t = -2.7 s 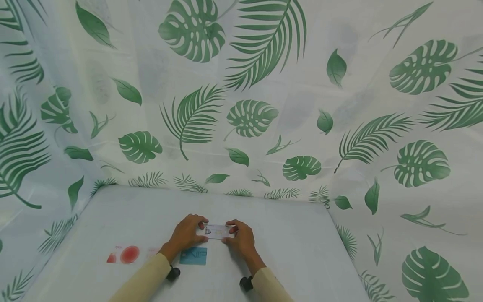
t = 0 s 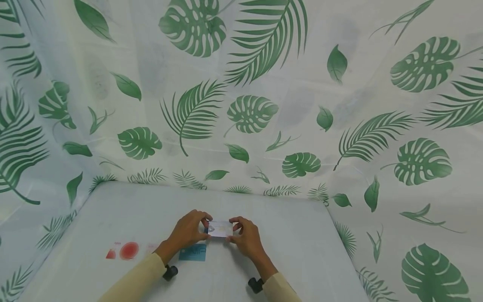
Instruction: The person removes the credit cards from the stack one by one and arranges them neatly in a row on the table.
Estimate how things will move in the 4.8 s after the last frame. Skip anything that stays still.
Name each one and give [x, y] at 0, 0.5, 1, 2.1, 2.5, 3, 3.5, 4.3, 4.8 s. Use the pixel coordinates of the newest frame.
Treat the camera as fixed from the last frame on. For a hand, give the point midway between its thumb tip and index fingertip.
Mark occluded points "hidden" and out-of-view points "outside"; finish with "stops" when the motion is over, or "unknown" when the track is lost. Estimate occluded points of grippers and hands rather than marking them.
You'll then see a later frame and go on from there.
white card with dark emblem: [220, 228] [222, 234] [223, 240] [225, 250] stops
left hand: [219, 227] [222, 233] [223, 240] [225, 250] [224, 248] [222, 238] [219, 230] stops
right hand: [237, 229] [239, 234] [241, 240] [242, 251] [241, 248] [239, 237] [236, 230] stops

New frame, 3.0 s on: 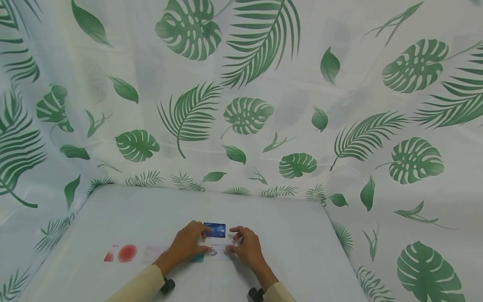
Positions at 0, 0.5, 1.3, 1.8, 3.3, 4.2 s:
dark blue VIP card: [215, 230] [214, 230] [213, 230] [213, 229] [220, 229] [225, 229]
left hand: [220, 239] [216, 231] [215, 228] [215, 229] [221, 228] [224, 228]
right hand: [237, 238] [234, 230] [231, 230] [231, 230] [236, 228] [240, 229]

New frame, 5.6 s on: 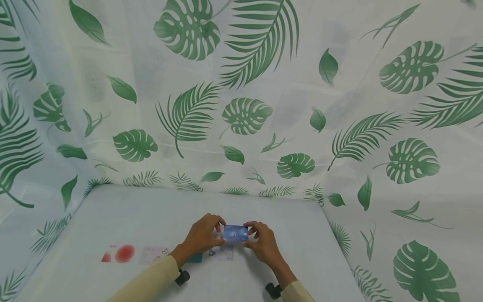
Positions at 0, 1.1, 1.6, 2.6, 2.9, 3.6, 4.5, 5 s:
dark blue VIP card: [235, 233] [244, 249] [246, 253] stops
pale pink patterned card: hidden [212, 230] [212, 230] [212, 230] [214, 230] [214, 231] [221, 229] [239, 232]
left hand: [234, 232] [245, 247] [246, 250] [219, 230] [215, 230] [214, 230] [222, 230] [239, 231]
right hand: [252, 234] [262, 249] [263, 251] [236, 232] [231, 230] [230, 230] [236, 229] [254, 232]

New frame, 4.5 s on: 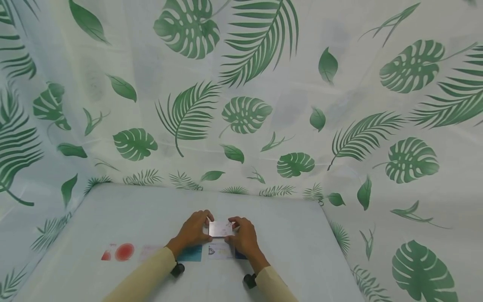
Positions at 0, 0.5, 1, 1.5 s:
pale pink patterned card: [220, 228] [238, 231] [260, 243] [275, 250]
left hand: [221, 229] [238, 230] [259, 242] [272, 249]
right hand: [236, 228] [254, 231] [275, 243] [288, 252]

